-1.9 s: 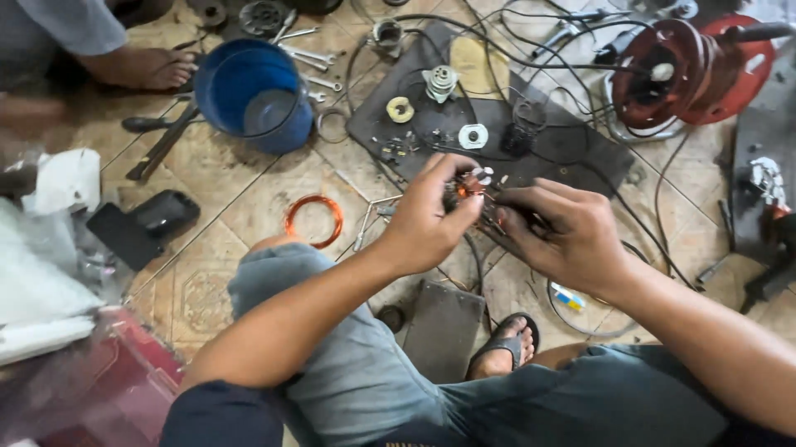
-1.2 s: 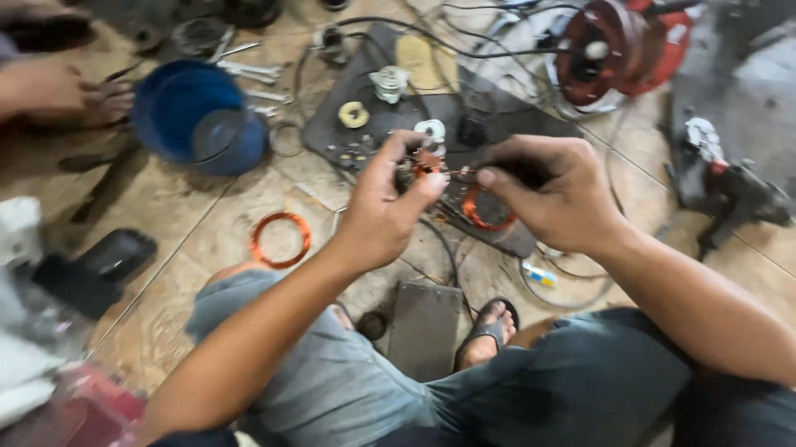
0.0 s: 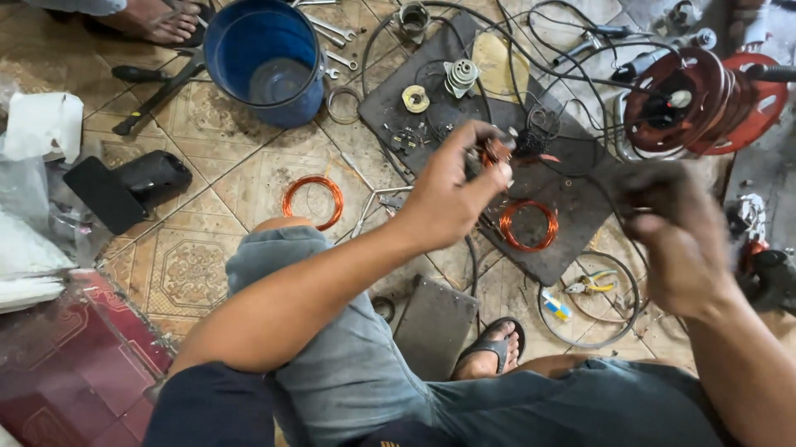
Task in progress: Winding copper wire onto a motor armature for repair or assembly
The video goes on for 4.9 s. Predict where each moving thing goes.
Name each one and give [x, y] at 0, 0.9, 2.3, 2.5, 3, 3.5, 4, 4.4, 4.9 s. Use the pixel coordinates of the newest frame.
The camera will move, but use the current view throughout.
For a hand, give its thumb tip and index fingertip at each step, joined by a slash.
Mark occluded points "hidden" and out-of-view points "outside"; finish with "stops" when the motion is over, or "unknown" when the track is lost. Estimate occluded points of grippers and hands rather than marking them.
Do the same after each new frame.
small motor armature with copper windings: [493, 154] [468, 121] [503, 182] [504, 175] [471, 145] [468, 143] [476, 163] [479, 154] [475, 153]
thin strand of copper wire: hidden hidden [521, 201] [516, 202] [499, 188] [503, 145] [511, 170] [516, 167] [522, 161]
left hand: [504, 172]/[507, 145] [488, 142]/[488, 121] [509, 191]/[513, 150] [507, 189]/[510, 147] [486, 160]/[488, 135] [483, 156]/[483, 129] [488, 179]/[493, 149] [491, 180]/[500, 153] [496, 175]/[504, 149]
right hand: [636, 226]/[629, 186] [627, 158]/[660, 146] [514, 175]/[517, 180] [522, 168]/[524, 176] [540, 177]/[510, 155] [533, 184]/[504, 153] [511, 195]/[497, 172] [524, 181]/[504, 170] [531, 178]/[505, 166]

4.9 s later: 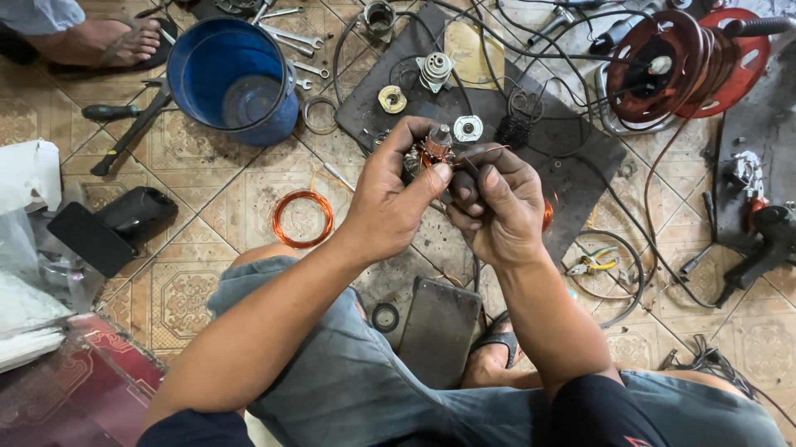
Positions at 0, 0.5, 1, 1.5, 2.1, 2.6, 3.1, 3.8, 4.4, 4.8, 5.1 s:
thin strand of copper wire: [483, 151] [472, 161] [488, 143] [490, 138] [489, 144] [488, 144] [487, 145] [485, 145] [481, 144] [481, 144] [466, 156]
left hand: [453, 171]/[457, 143] [448, 169]/[452, 149] [447, 165]/[451, 138] [447, 162]/[454, 134] [450, 168]/[454, 142] [450, 166]/[455, 140] [447, 167]/[452, 141] [448, 167]/[454, 145] [442, 165]/[450, 143] stops
right hand: [493, 168]/[467, 158] [480, 174]/[466, 159] [489, 166]/[472, 151] [489, 161]/[472, 149] [492, 165]/[473, 152] [495, 159]/[473, 149] [488, 162]/[471, 152] [491, 162]/[471, 152] [486, 161]/[468, 151] [489, 159]/[470, 149] [473, 167]/[459, 156]

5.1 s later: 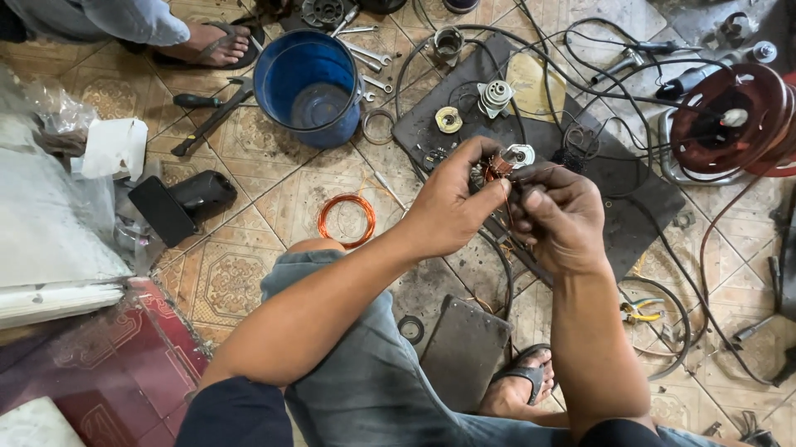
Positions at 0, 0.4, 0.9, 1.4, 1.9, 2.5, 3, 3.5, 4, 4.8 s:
small motor armature with copper windings: [494, 168] [496, 163] [492, 167] [491, 180] [492, 187] [496, 194] [508, 200] [508, 197] [505, 193] [488, 172]
thin strand of copper wire: [527, 180] [542, 170] [535, 171] [532, 181] [529, 194] [544, 201] [550, 211] [554, 207] [551, 202] [512, 210]
left hand: [500, 184]/[511, 164] [505, 184]/[514, 162] [505, 184]/[510, 160] [498, 195]/[506, 181] [500, 204]/[509, 192] [501, 212]/[512, 198] [509, 221]/[520, 207] [511, 218]/[519, 204] [508, 214]/[516, 202] [500, 187]/[497, 156]
right hand: [534, 191]/[520, 180] [551, 185]/[530, 174] [531, 174]/[513, 174] [526, 190]/[510, 188] [512, 208]/[511, 196] [516, 227]/[516, 214] [528, 231]/[523, 221] [531, 227]/[525, 218] [528, 219]/[523, 213] [527, 199]/[542, 204]

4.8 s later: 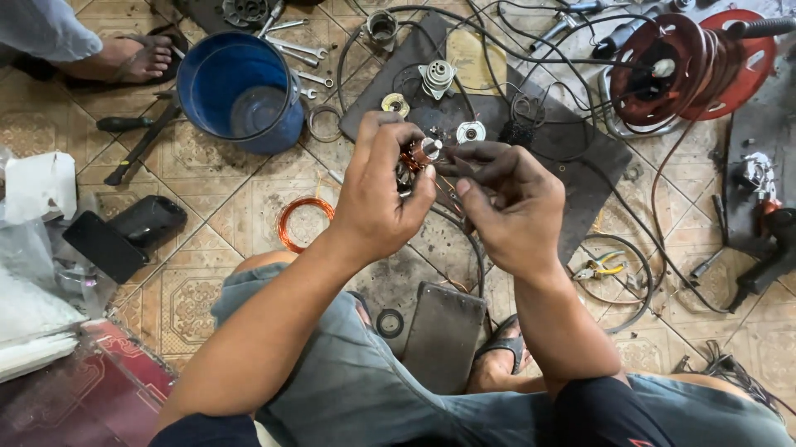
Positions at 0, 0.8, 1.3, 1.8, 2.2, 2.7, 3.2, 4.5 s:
thin strand of copper wire: [450, 190] [448, 164] [444, 158] [446, 162] stops
right hand: [462, 178]/[479, 180] [443, 167]/[459, 175] stops

